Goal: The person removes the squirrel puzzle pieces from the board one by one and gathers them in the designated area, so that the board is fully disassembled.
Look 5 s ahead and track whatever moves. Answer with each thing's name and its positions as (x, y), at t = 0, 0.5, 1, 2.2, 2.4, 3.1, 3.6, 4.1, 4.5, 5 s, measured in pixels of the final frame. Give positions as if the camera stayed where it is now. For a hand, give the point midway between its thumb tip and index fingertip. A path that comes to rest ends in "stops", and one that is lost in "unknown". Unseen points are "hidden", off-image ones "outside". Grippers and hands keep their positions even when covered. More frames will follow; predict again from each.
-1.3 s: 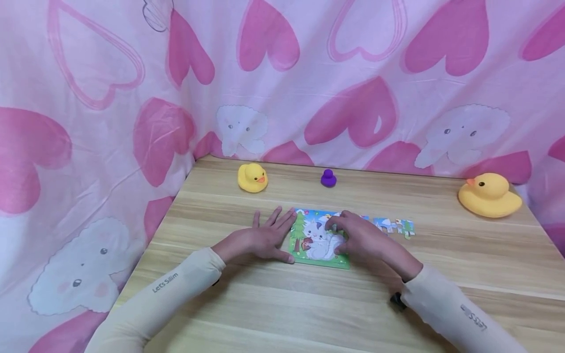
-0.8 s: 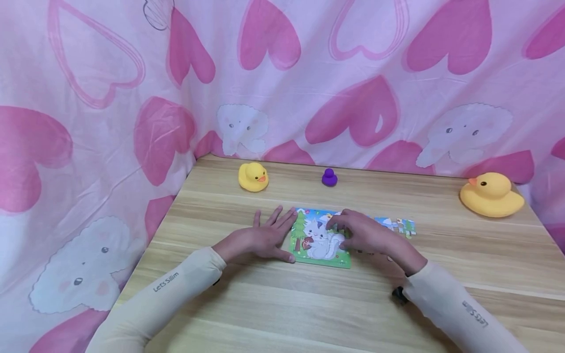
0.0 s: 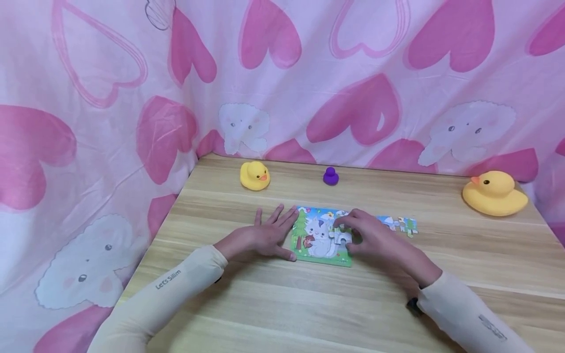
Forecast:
puzzle piece with squirrel tail tip: (343, 236) (371, 239) (409, 246) (411, 249) (412, 249) stops
right hand: (341, 239) (373, 240) (411, 247) (408, 247) (394, 240) (341, 247) (311, 253) (307, 248) stops

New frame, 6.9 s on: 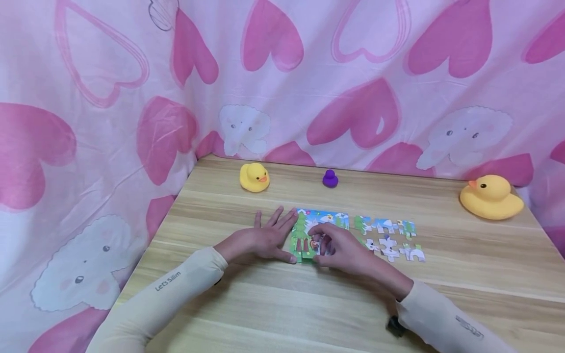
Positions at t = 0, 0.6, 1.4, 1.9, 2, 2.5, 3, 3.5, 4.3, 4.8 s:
puzzle piece with tree trunk and acorn: (307, 248) (351, 256) (370, 270) stops
right hand: (312, 249) (352, 259) (371, 275) (364, 267) (357, 262) (325, 255) (324, 253) (319, 254) stops

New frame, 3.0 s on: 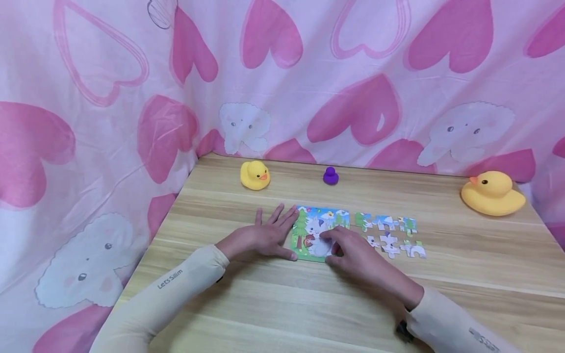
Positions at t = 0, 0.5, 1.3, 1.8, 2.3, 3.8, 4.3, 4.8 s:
puzzle piece with white squirrel body: (320, 248) (319, 248) (320, 248) (320, 247) (322, 248) (397, 271) (397, 273) (396, 276)
right hand: (324, 250) (320, 251) (320, 252) (319, 252) (320, 252) (398, 275) (398, 277) (388, 267)

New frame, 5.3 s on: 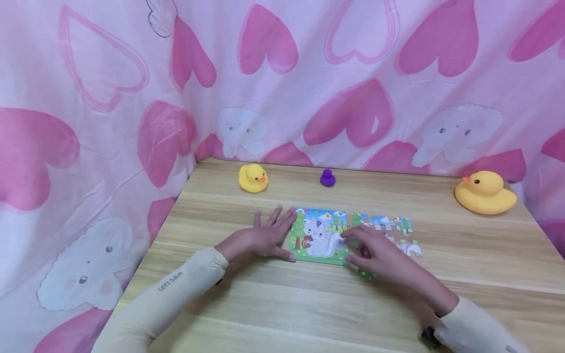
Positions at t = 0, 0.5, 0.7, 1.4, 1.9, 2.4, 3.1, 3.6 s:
puzzle piece with grass and tail base: (337, 250) (337, 250) (337, 250) (335, 249) (336, 248) (369, 248) (418, 264) (424, 270)
right hand: (345, 250) (336, 247) (336, 246) (336, 252) (337, 251) (371, 251) (420, 268) (427, 274)

